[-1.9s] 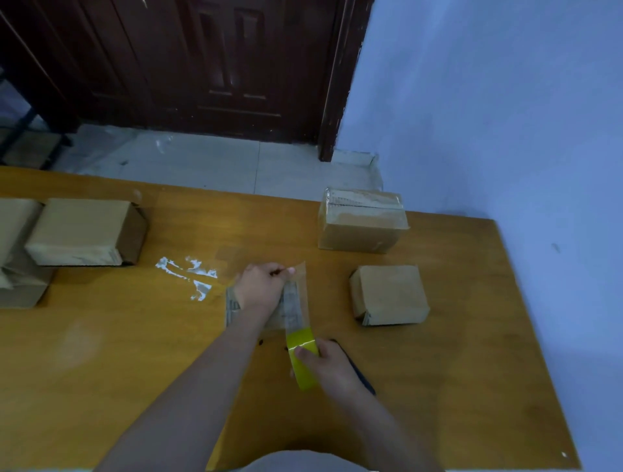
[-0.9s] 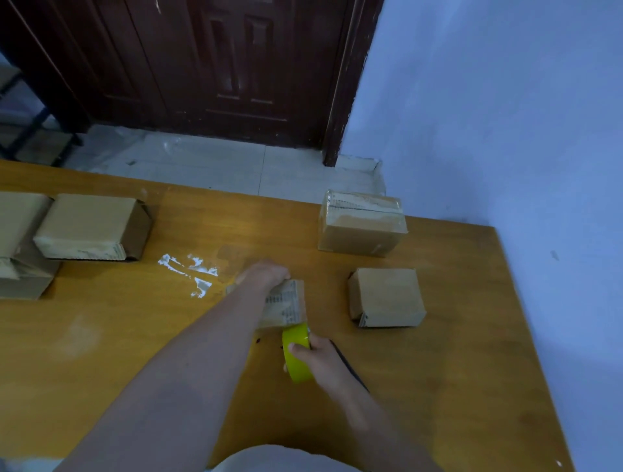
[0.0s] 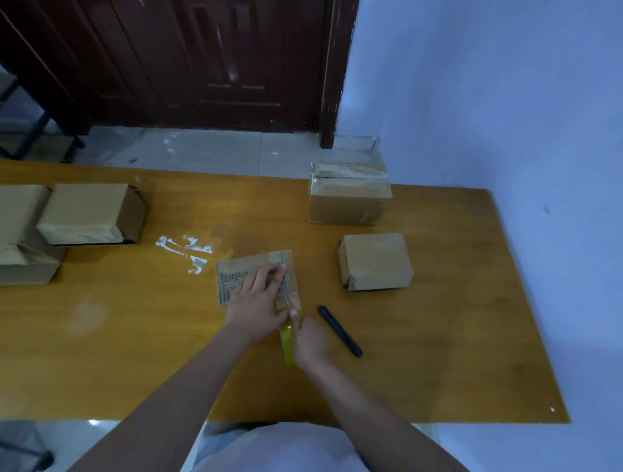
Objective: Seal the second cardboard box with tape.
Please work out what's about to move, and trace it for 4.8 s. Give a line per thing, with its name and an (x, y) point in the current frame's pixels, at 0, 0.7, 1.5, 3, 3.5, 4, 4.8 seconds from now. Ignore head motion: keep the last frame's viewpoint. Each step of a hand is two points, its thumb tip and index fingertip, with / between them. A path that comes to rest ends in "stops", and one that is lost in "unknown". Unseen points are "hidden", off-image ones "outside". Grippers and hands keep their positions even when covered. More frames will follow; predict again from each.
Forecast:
yellow tape roll: (289, 343) (295, 339) (295, 339) (304, 344) (306, 345) (306, 336) (289, 347)
black utility knife: (340, 331) (324, 311) (352, 320) stops
left hand: (297, 303)/(282, 259) (303, 313)/(280, 260) (304, 310)/(280, 259) (291, 265)/(278, 250) (298, 261)/(291, 269) (275, 302)/(277, 290) (213, 261)/(202, 249)
right hand: (294, 306)/(295, 323) (315, 312)/(321, 304) (327, 311)/(332, 300) (309, 321)/(313, 324) (309, 321)/(311, 322) (309, 315)/(311, 316) (283, 318)/(285, 320)

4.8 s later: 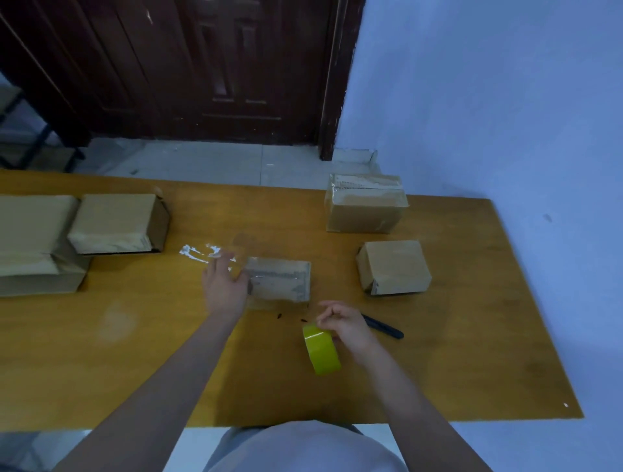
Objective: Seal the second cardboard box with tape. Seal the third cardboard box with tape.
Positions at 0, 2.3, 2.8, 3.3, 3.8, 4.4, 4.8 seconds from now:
small printed cardboard box: (277, 283) (307, 233) stops
brown cardboard box with printed seam: (393, 268) (396, 285) (290, 321) (290, 327) stops
yellow tape roll: (321, 349) (460, 328) (355, 351) (348, 299) (305, 263) (354, 324) (360, 319)
left hand: (245, 267)/(232, 256) (374, 270)/(363, 281) (271, 293)/(256, 312) (344, 271)/(332, 276) (270, 244)/(275, 258) (244, 286)/(249, 300) (247, 309)/(257, 312)
right hand: (315, 321)/(319, 324) (451, 303)/(445, 301) (341, 330)/(342, 327) (336, 269)/(335, 267) (307, 247)/(305, 252) (335, 305)/(360, 315) (338, 313)/(357, 309)

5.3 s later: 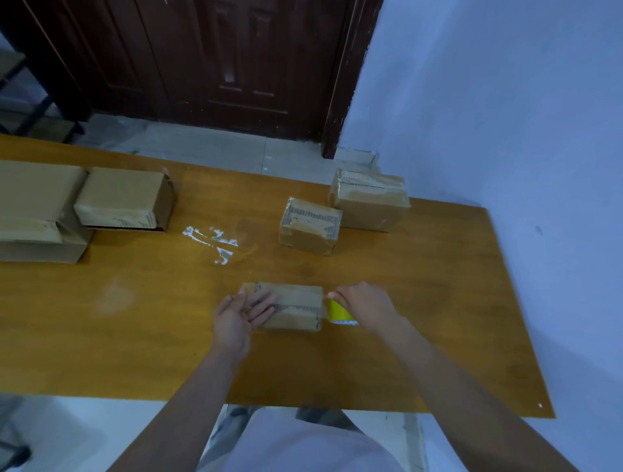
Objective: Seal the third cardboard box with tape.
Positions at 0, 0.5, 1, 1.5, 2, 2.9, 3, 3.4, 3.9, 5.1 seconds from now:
brown cardboard box with printed seam: (288, 307) (287, 306) (280, 306) (285, 302) (283, 276) (288, 279) (287, 277) (287, 277) (284, 276) (287, 269)
yellow tape roll: (344, 311) (335, 310) (328, 310) (320, 331) (308, 328) (307, 346) (307, 346) (307, 346) (307, 346) (319, 348)
black utility knife: (372, 319) (372, 319) (372, 319) (372, 319) (372, 319) (369, 316) (368, 317) (332, 311) (360, 311) (362, 307)
left hand: (245, 290)/(253, 291) (245, 291)/(252, 293) (239, 299)/(243, 308) (255, 277)/(259, 286) (283, 297)/(277, 289) (303, 314)/(282, 279) (303, 313)/(282, 279) (309, 317)/(281, 282) (310, 317)/(280, 283) (287, 315)/(285, 284)
right hand: (329, 289)/(340, 295) (320, 291)/(334, 298) (315, 291)/(325, 297) (315, 304)/(326, 320) (307, 313)/(306, 318) (368, 319)/(371, 311) (368, 319)/(371, 315) (343, 309)/(332, 311) (363, 313)/(362, 309) (326, 325)/(323, 325)

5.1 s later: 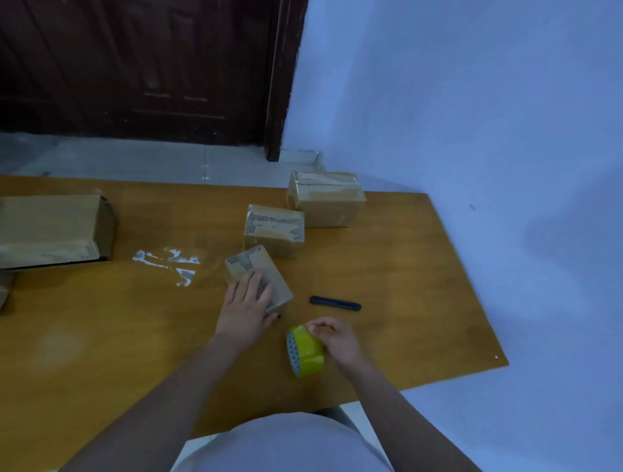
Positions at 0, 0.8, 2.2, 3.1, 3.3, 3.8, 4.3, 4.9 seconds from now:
brown cardboard box with printed seam: (259, 279) (260, 306) (260, 306) (268, 306) (265, 302) (265, 292) stops
yellow tape roll: (305, 351) (324, 301) (305, 347) (303, 348) (305, 344) (298, 352) stops
black utility knife: (335, 304) (335, 304) (335, 304) (335, 304) (335, 304) (335, 304) (336, 302) (325, 320)
left hand: (266, 325)/(259, 294) (321, 271)/(312, 278) (292, 264)/(287, 272) (285, 281)/(279, 287) (279, 260)/(278, 250) (293, 306)/(283, 296) (307, 325)/(286, 280) (307, 322)/(295, 281)
right hand: (309, 327)/(305, 328) (321, 270)/(317, 270) (299, 319)/(297, 333) (300, 325)/(296, 331) (302, 321)/(297, 332) (300, 315)/(296, 339) (332, 307)/(346, 289) (339, 326)/(327, 319)

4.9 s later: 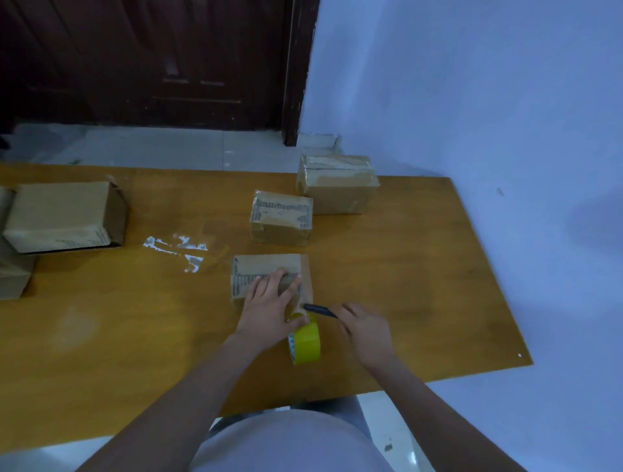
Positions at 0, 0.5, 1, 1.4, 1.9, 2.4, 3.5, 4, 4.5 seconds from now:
brown cardboard box with printed seam: (270, 278) (269, 279) (269, 278) (268, 274) (261, 273) (252, 269) (250, 275) (255, 280) (267, 267)
yellow tape roll: (304, 341) (304, 341) (303, 340) (319, 330) (324, 328) (323, 329) (322, 329) (321, 333) (321, 328)
black utility knife: (328, 311) (361, 314) stops
left hand: (311, 313)/(300, 270) (312, 319)/(300, 270) (309, 301)/(300, 274) (290, 308)/(289, 285) (305, 277)/(295, 256) (312, 276)/(300, 276) (275, 316)/(279, 314) (296, 286)/(302, 276) (273, 280)/(261, 257)
right hand: (343, 318)/(332, 310) (362, 312)/(364, 307) (305, 312)/(303, 315) (324, 308)/(322, 308) (329, 306)/(328, 309) (329, 307)/(326, 308) (330, 303)/(326, 307) (329, 308)/(326, 312) (329, 301)/(328, 305)

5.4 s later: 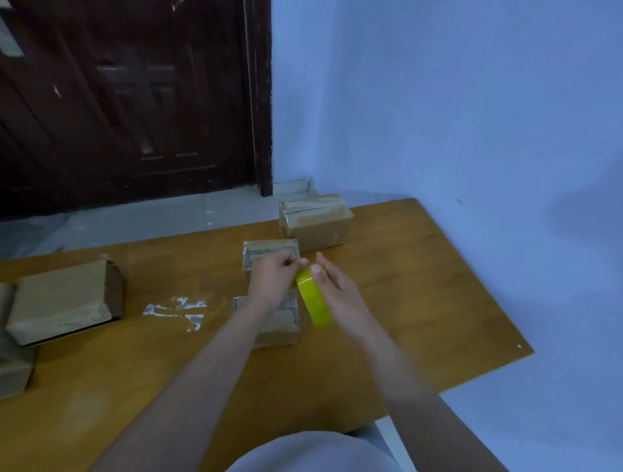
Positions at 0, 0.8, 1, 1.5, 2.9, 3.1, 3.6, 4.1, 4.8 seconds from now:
yellow tape roll: (314, 297) (304, 355) (306, 358) (306, 350) (306, 349) (307, 364) stops
black utility knife: (368, 337) (368, 337) (368, 337) (368, 337) (368, 337) (368, 337) (366, 337) (344, 336) (360, 339)
left hand: (301, 262)/(298, 275) (291, 281)/(289, 288) (295, 280)/(293, 286) (293, 274)/(290, 282) (291, 314)/(288, 309) (299, 338)/(287, 313) (308, 334)/(288, 297) (310, 339)/(289, 298) (311, 341)/(287, 297)
right hand: (313, 264)/(314, 250) (295, 342)/(292, 352) (298, 347)/(296, 357) (300, 341)/(297, 350) (298, 337)/(296, 343) (303, 339)/(301, 349) (342, 330)/(352, 328) (346, 337)/(346, 334) (350, 339)/(358, 329)

